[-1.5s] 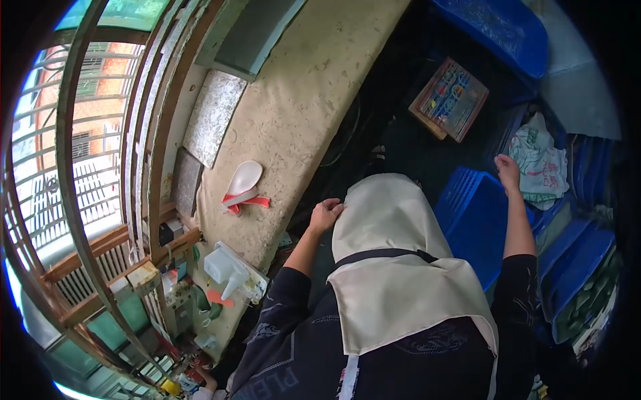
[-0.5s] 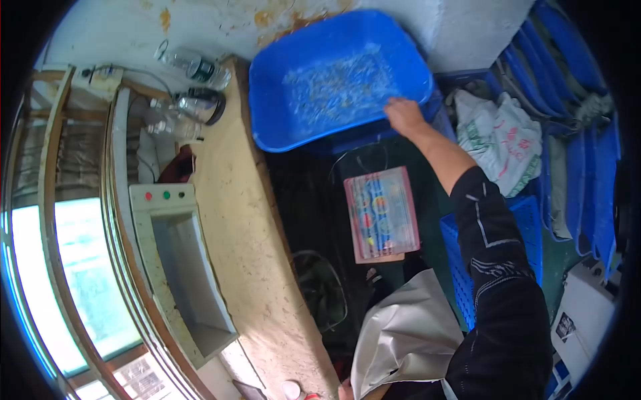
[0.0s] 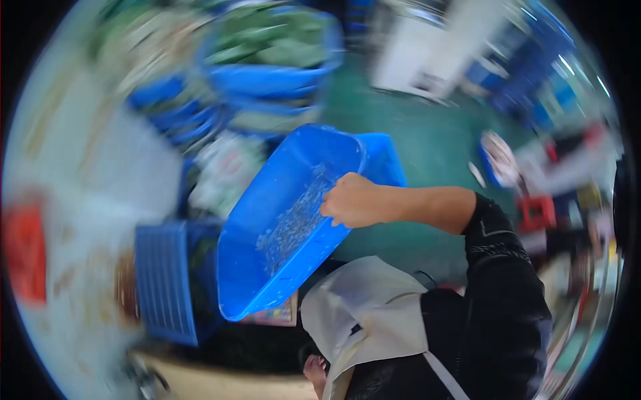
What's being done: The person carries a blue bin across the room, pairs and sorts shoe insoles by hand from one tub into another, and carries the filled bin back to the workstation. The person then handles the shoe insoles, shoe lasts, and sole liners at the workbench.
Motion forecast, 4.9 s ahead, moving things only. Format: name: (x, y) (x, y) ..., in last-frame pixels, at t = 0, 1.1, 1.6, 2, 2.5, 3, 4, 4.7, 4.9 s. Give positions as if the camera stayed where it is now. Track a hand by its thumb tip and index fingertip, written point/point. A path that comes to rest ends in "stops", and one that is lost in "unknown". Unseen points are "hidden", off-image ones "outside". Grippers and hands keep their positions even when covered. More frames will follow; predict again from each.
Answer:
blue plastic tub with scuffed bottom: (290, 220) (474, 236) (481, 238) (480, 244) (471, 219) stops
blue tub heaped with insoles: hidden (500, 162) (500, 162) (500, 162) (500, 162) (500, 162) (497, 167) (466, 169) (462, 169)
beige insole: hidden (476, 177) (476, 177) (476, 177) (476, 177) (476, 177) (435, 141) (406, 202) (419, 180)
left hand: (314, 356)/(316, 354) (432, 186)/(427, 188) (480, 104)/(477, 104) (498, 126)/(495, 126) (488, 127)/(486, 127) (485, 147)/(486, 149) (486, 161)/(489, 167) (451, 167)/(451, 170) (446, 166)/(447, 169)
right hand: (337, 226)/(337, 215) (512, 228)/(511, 233) (516, 217)/(515, 221) (505, 213)/(506, 216) (481, 161)/(480, 164) (486, 171)/(488, 174) (436, 142)/(432, 139) (409, 201)/(399, 203) (420, 178)/(416, 180)

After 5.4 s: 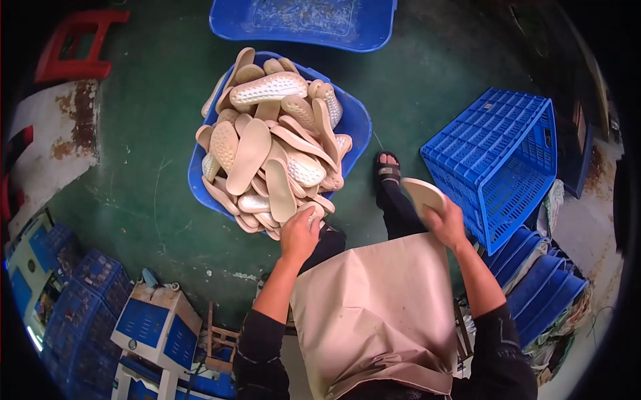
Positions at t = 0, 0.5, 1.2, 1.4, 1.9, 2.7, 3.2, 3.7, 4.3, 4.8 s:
beige insole: (425, 198) (375, 142) (421, 136) (410, 124) (390, 136) hidden hidden hidden hidden hidden
stacked pair of beige insoles: (302, 143) (316, 135) (357, 112) (371, 117) (368, 144) hidden hidden hidden hidden hidden
beige insole: hidden hidden hidden hidden hidden (315, 119) (323, 64) outside stops
beige insole with dimpled underside: hidden hidden hidden hidden hidden (214, 95) (214, 95) (214, 95) (215, 100) (241, 145)
left hand: (317, 219)/(312, 209) (311, 135)/(311, 131) (367, 111)/(362, 116) (382, 115)/(374, 115) (384, 155)/(358, 149) (285, 218)/(287, 218) (330, 218)/(331, 219) (320, 240)/(319, 239) (351, 224)/(350, 227) (254, 244)/(267, 235)
right hand: (428, 211)/(430, 197) (382, 147)/(382, 141) (430, 138)/(422, 136) (424, 127)/(413, 123) (394, 154)/(384, 146) (293, 118)/(295, 97) (297, 50)/(301, 52) (278, 111)/(279, 103) (229, 85)/(214, 76) (236, 102)/(228, 111)

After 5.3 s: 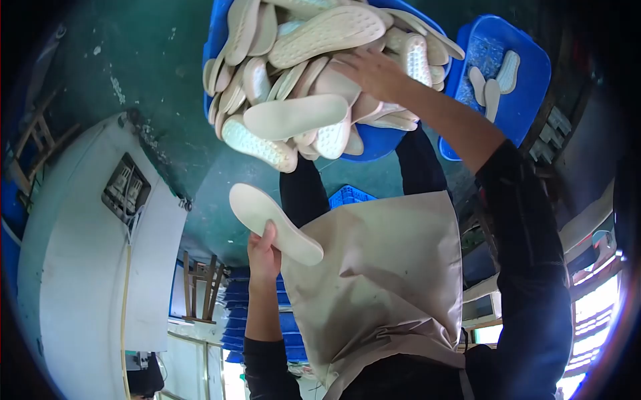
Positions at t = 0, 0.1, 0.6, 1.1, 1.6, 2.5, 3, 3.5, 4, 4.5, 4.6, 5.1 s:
beige insole with dimpled underside: (274, 224) (264, 223) (240, 186) (284, 137) (321, 219) (326, 268) (330, 228) (350, 234) (316, 231) (334, 214) (338, 209) (367, 206)
beige insole with dimpled underside: hidden hidden (360, 134) (343, 119) (410, 284) hidden hidden hidden hidden hidden hidden hidden
stacked pair of beige insoles: hidden hidden hidden hidden (421, 158) (421, 158) (402, 124) (389, 214) (348, 218) (348, 197) (353, 189) (388, 184)
beige insole with shiny dimpled underside: hidden hidden hidden hidden (421, 74) (421, 74) (421, 74) (421, 74) (421, 74) (422, 72) (420, 73) (433, 116)
left hand: (272, 224)/(272, 213) (257, 221)/(258, 210) (228, 184)/(236, 176) (285, 130)/(287, 122) (340, 231)/(335, 211) (338, 262)/(337, 255) (347, 232)/(343, 206) (366, 234)/(364, 213) (337, 221)/(328, 205) (352, 203)/(344, 187) (356, 196)/(349, 181) (394, 188)/(384, 176)
right hand: (359, 77)/(334, 63) (357, 74)/(330, 62) (386, 139)/(385, 129) (338, 126)/(343, 106) (404, 292)/(407, 279) (353, 298)/(352, 289) (404, 122)/(425, 110) (395, 250)/(408, 247) (374, 267)/(381, 256) (418, 89)/(437, 92) (412, 101)/(428, 95) (429, 140)/(428, 130)

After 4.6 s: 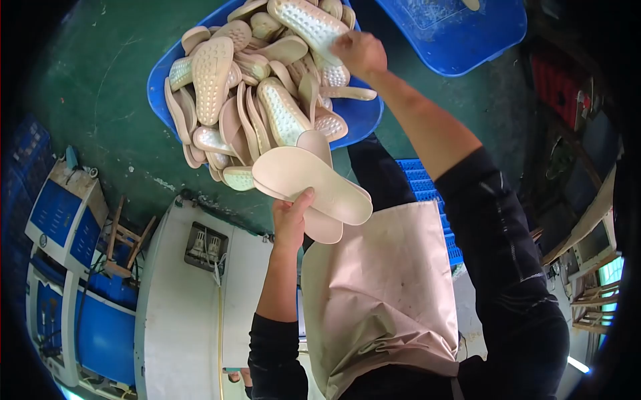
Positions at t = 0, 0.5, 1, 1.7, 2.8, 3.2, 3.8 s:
beige insole with dimpled underside: (319, 208) (351, 190) hidden hidden hidden hidden hidden
stacked pair of beige insoles: (311, 185) (348, 159) hidden hidden hidden hidden hidden
beige insole with shiny dimpled underside: (311, 26) (350, 52) hidden hidden hidden hidden hidden
beige insole with dimpled underside: (283, 113) (283, 113) (283, 113) (266, 180) (326, 214) (455, 261) hidden
stacked pair of beige insoles: hidden hidden hidden (284, 116) (284, 116) (284, 116) (305, 138)
beige insole with shiny dimpled underside: (241, 178) (241, 178) (241, 178) (241, 178) (241, 178) (241, 178) (257, 176)
left hand: (311, 192)/(307, 179) (351, 162)/(344, 152) (392, 142)/(379, 128) (260, 200)/(254, 190) (322, 254)/(326, 221) (302, 220)/(303, 212) (259, 158)/(268, 162)
right hand: (328, 56)/(348, 33) (364, 81)/(367, 68) (418, 109)/(417, 107) (283, 146)/(293, 155) (324, 260)/(331, 218) (443, 273)/(463, 252) (320, 163)/(328, 148)

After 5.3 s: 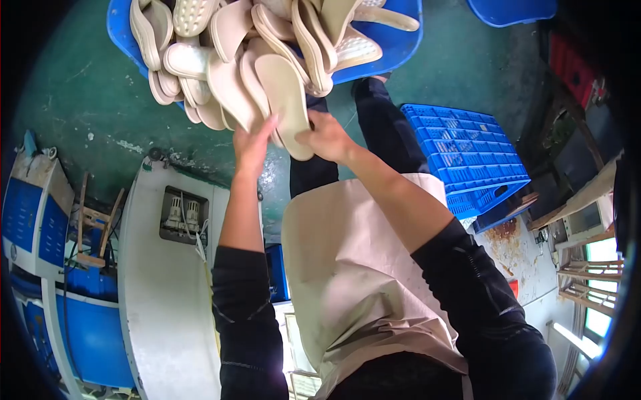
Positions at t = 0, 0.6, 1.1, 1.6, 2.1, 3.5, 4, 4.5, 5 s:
stacked pair of beige insoles: (282, 102) (384, 133) (490, 224) hidden hidden hidden hidden hidden hidden
beige insole with shiny dimpled underside: (233, 95) (366, 163) hidden hidden hidden hidden hidden hidden hidden
beige insole: hidden hidden hidden (259, 160) (279, 112) (274, 164) (240, 168) (266, 149) (512, 27)
stacked pair of beige insoles: hidden (317, 44) (317, 44) (317, 39) (307, 106) (294, 149) (250, 154) (292, 130) (513, 50)
beige insole: hidden hidden hidden hidden hidden (286, 23) (266, 20) (350, 314) (566, 99)
left hand: (275, 115)/(264, 105) (395, 220)/(396, 199) (444, 222)/(426, 188) (261, 153)/(256, 142) (285, 117)/(294, 109) (302, 158)/(284, 138) (256, 160)/(242, 147) (317, 163)/(303, 125) (559, 88)/(526, 34)
right hand: (299, 135)/(295, 123) (406, 163)/(391, 159) (487, 234)/(486, 232) (321, 55)/(347, 41) (322, 153)/(333, 116) (332, 189)/(324, 157) (261, 21)/(275, 15) (335, 219)/(347, 89) (534, 87)/(519, 63)

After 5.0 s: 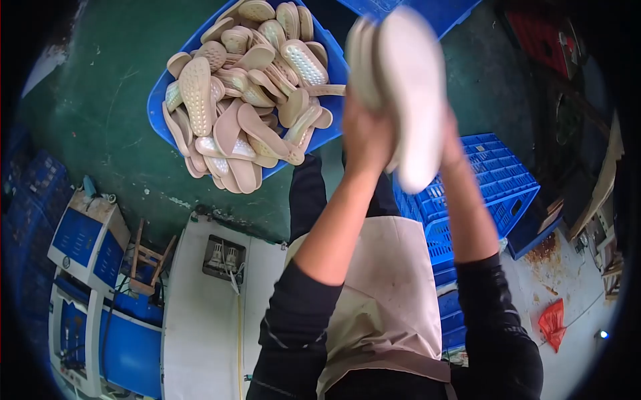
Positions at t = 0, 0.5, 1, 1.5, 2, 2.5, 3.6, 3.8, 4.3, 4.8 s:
stacked pair of beige insoles: (294, 106) (299, 101) (316, 155) (266, 192) (274, 197) (264, 196) (307, 136) (376, 10) (468, 197) hidden
beige insole: hidden hidden (316, 110) (300, 121) (319, 143) (294, 147) (386, 165) outside (480, 205) hidden
left hand: (403, 91)/(366, 65) (286, 105)/(299, 114) (315, 176)/(309, 166) (264, 189)/(263, 187) (268, 195)/(270, 192) (255, 196)/(262, 190) (305, 146)/(302, 121) (391, 31)/(372, 14) (462, 218)/(454, 196) (320, 183)/(320, 175)
right hand: (423, 98)/(412, 82) (332, 97)/(328, 87) (352, 183)/(344, 169) (314, 110)/(303, 101) (303, 119)/(310, 110) (276, 137)/(285, 124) (361, 154)/(357, 136) (454, 60)/(458, 19) (473, 216)/(466, 186) (375, 137)/(383, 120)

